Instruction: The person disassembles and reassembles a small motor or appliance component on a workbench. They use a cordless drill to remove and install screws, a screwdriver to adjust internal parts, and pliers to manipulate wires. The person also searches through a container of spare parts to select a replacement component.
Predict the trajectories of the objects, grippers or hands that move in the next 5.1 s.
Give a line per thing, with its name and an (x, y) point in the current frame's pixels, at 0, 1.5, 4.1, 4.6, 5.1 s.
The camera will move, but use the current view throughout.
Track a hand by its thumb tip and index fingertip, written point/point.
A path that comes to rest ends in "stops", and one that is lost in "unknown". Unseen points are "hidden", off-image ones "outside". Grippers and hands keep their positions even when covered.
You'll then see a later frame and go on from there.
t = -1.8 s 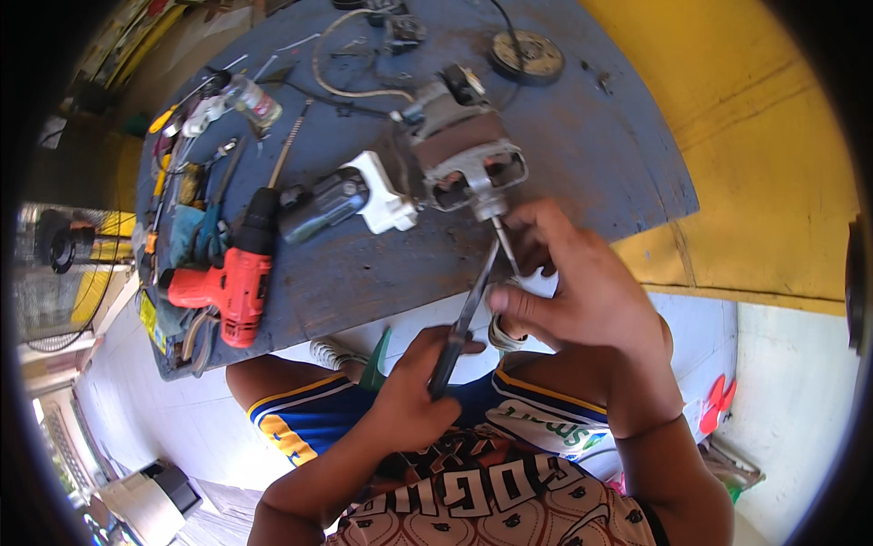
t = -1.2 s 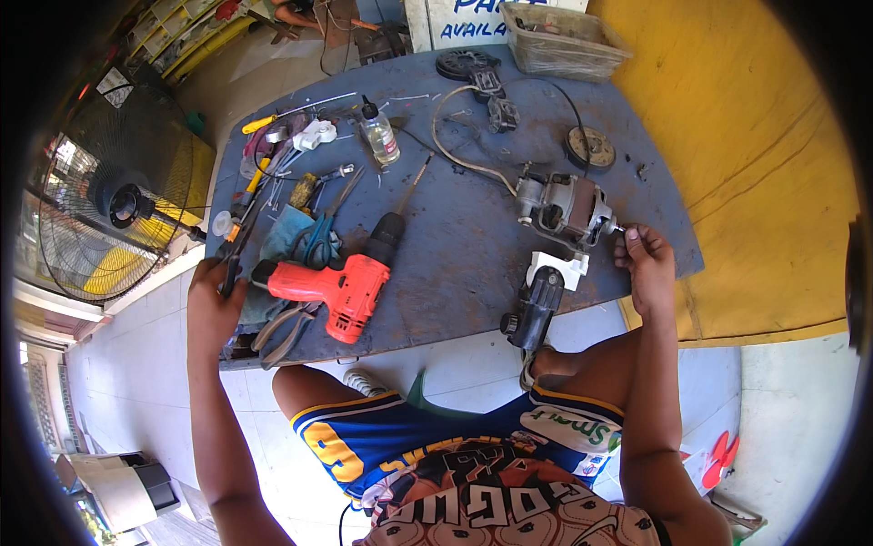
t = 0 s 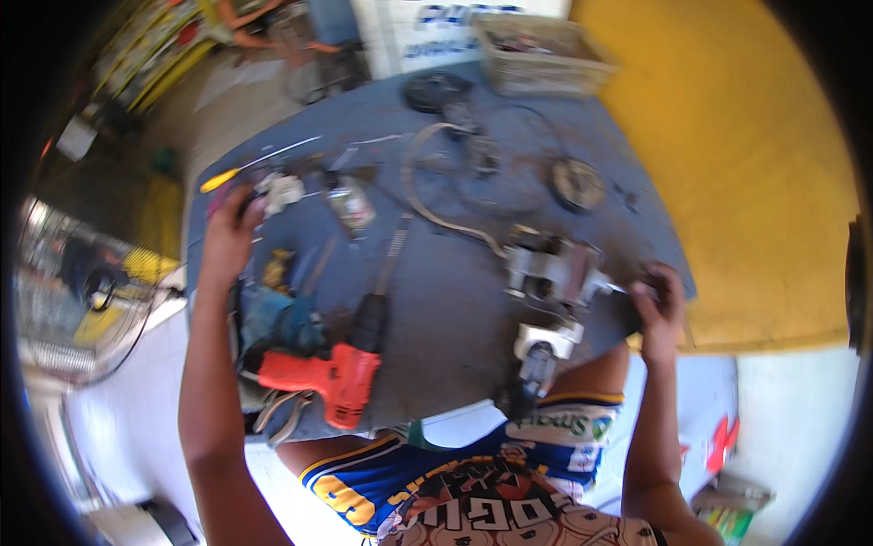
black power cord with plug: (250, 198) (148, 3) hidden hidden hidden
left hand: (265, 199)/(257, 187) (142, 21)/(168, 6) outside unknown

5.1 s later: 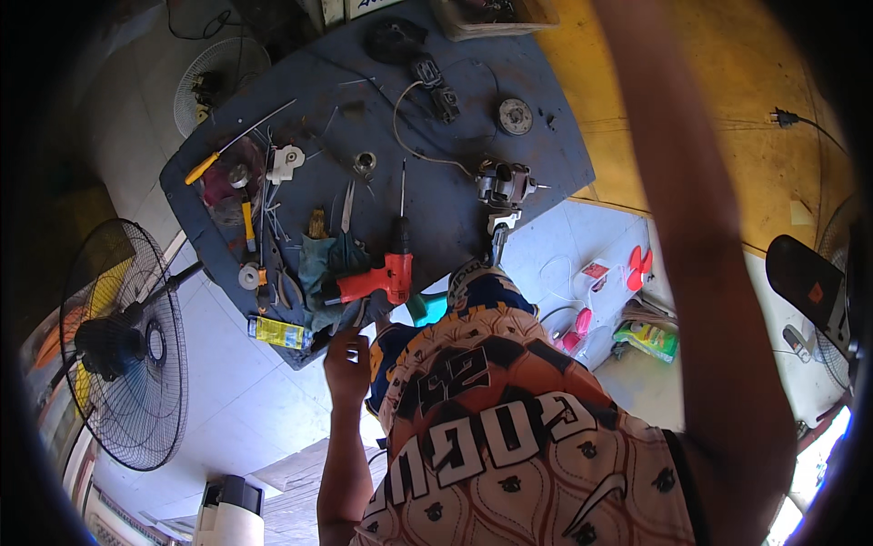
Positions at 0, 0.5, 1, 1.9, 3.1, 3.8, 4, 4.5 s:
metal fan motor with mounting bracket: (503, 183) (495, 183) (495, 171) (577, 77) (617, 96) (623, 143) (616, 144) (592, 152)
left hand: (362, 338)/(358, 331) (337, 355)/(329, 344) (332, 367)/(320, 355) (324, 374)/(313, 368) (325, 380)/(320, 381) (646, 408)/(755, 402) (642, 411)/(737, 406) (637, 426)/(713, 418)

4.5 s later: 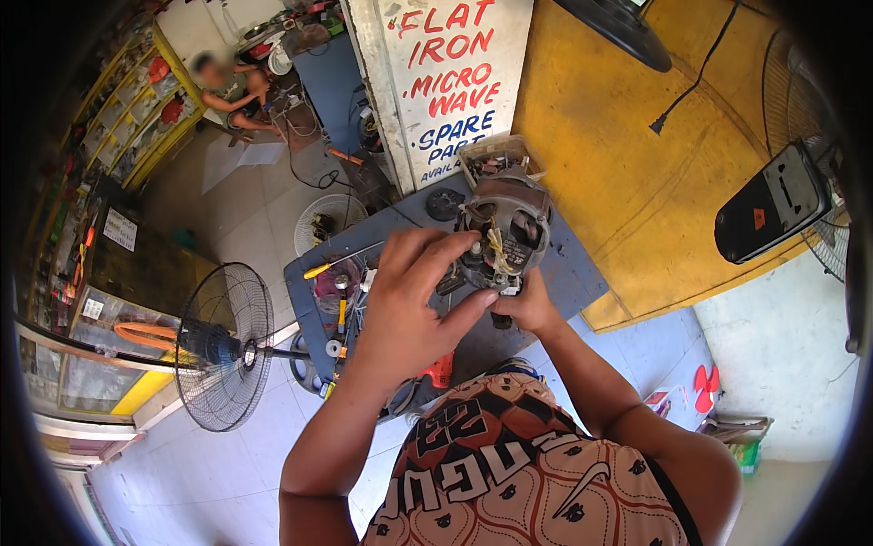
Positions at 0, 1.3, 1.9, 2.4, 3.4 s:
metal fan motor with mounting bracket: (506, 225) (497, 240) (493, 243) (517, 235) (547, 216)
left hand: (485, 295)/(474, 238) (484, 275)/(481, 261) (481, 259)/(473, 253) (450, 307)/(447, 298) (374, 458)/(374, 461)
right hand: (483, 302)/(484, 247) (472, 309)/(478, 248) (473, 312)/(478, 257) (484, 306)/(485, 270) (493, 289)/(503, 268)

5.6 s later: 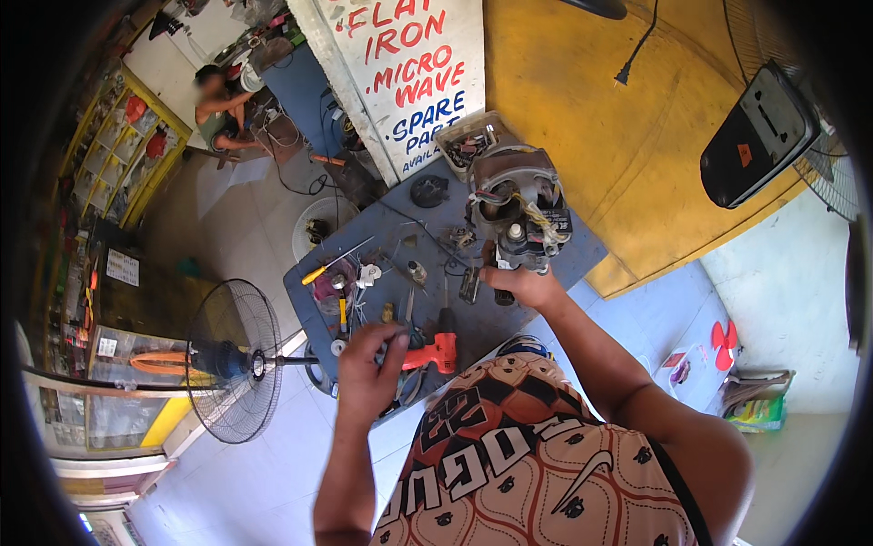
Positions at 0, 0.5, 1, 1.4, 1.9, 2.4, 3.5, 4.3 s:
metal fan motor with mounting bracket: (516, 199) (502, 224) (490, 221) (488, 217) (506, 227) (559, 233) (593, 205) (549, 263)
black power cord with plug: hidden hidden hidden hidden hidden hidden (312, 133) (346, 245)
left hand: (401, 342)/(399, 336) (490, 269)/(487, 253) (475, 259)/(468, 248) (472, 249)/(466, 234) (479, 259)/(480, 249) (340, 187)/(339, 187) (323, 125)/(320, 124) (338, 256)/(333, 256)
right hand: (483, 279)/(480, 245) (477, 296)/(472, 254) (468, 297)/(464, 249) (468, 288)/(467, 243) (482, 298)/(482, 259) (521, 284)/(525, 274) (553, 254)/(557, 245) (539, 301)/(552, 274)

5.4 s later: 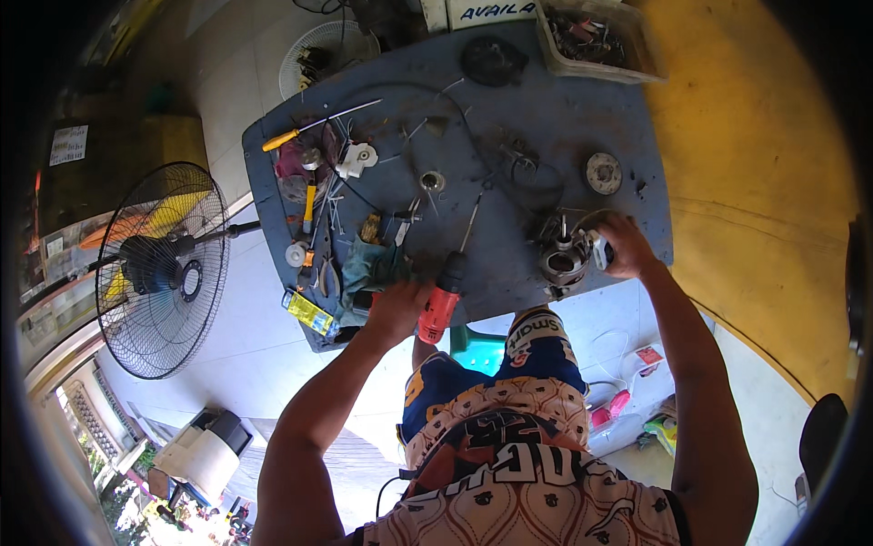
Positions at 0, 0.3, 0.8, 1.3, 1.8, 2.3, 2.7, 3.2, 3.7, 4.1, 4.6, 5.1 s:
metal fan motor with mounting bracket: (566, 253) (576, 248) (584, 245) (588, 250) (586, 243) (587, 247) (590, 245) (587, 246) (617, 209) (614, 218) (613, 205) (593, 225)
red cordless drill: (438, 308) (441, 332) (433, 341) (448, 344) (466, 334) (479, 334) (496, 358) (497, 345) (505, 357) (504, 355) (482, 339) (472, 349)
left hand: (419, 312)/(431, 280) (436, 357)/(441, 309) (436, 360)/(441, 334) (461, 363)/(450, 336) (478, 352)/(475, 334) (488, 349)/(487, 333) (494, 362)/(480, 339) (500, 352)/(482, 331) (511, 360)/(502, 333) (507, 350)/(500, 335) (485, 352)/(486, 327) (477, 361)/(478, 339)
right hand: (608, 264)/(595, 232) (617, 246)/(609, 201) (578, 304)/(592, 244) (578, 293)/(603, 245) (572, 273)/(587, 256) (576, 267)/(597, 255) (576, 270)/(599, 252) (585, 271)/(608, 248) (638, 191)/(626, 181) (635, 203)/(622, 192) (637, 191)/(629, 177) (634, 255)/(644, 239)

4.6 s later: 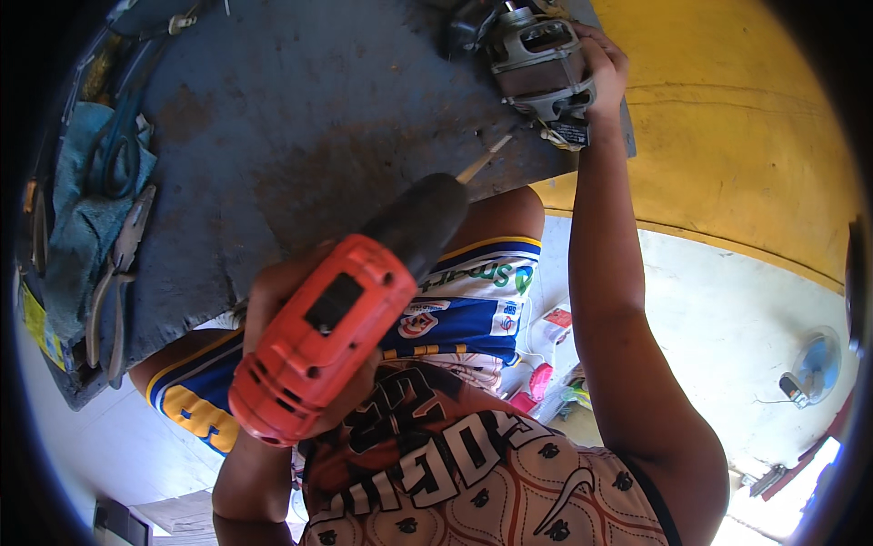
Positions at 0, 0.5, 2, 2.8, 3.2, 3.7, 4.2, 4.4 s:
metal fan motor with mounting bracket: (542, 71) (536, 66) (516, 58) (542, 66) stops
red cordless drill: (341, 317) (322, 348) (313, 316) (269, 320) (178, 345) (229, 182) (240, 141) (240, 141)
left hand: (357, 352)/(343, 279) (344, 378)/(330, 319) (366, 352)/(329, 271) (315, 380)/(289, 284) (235, 381)/(180, 303) (164, 223)/(238, 116) (286, 198)/(356, 121) (480, 194)/(497, 175)
right hand: (585, 42)/(569, 27) (624, 102)/(629, 83) (562, 36)/(564, 39) (609, 121)/(624, 112) (470, 172)/(484, 147) (389, 153)/(363, 135) (543, 185)/(555, 178) (553, 164)/(569, 156)

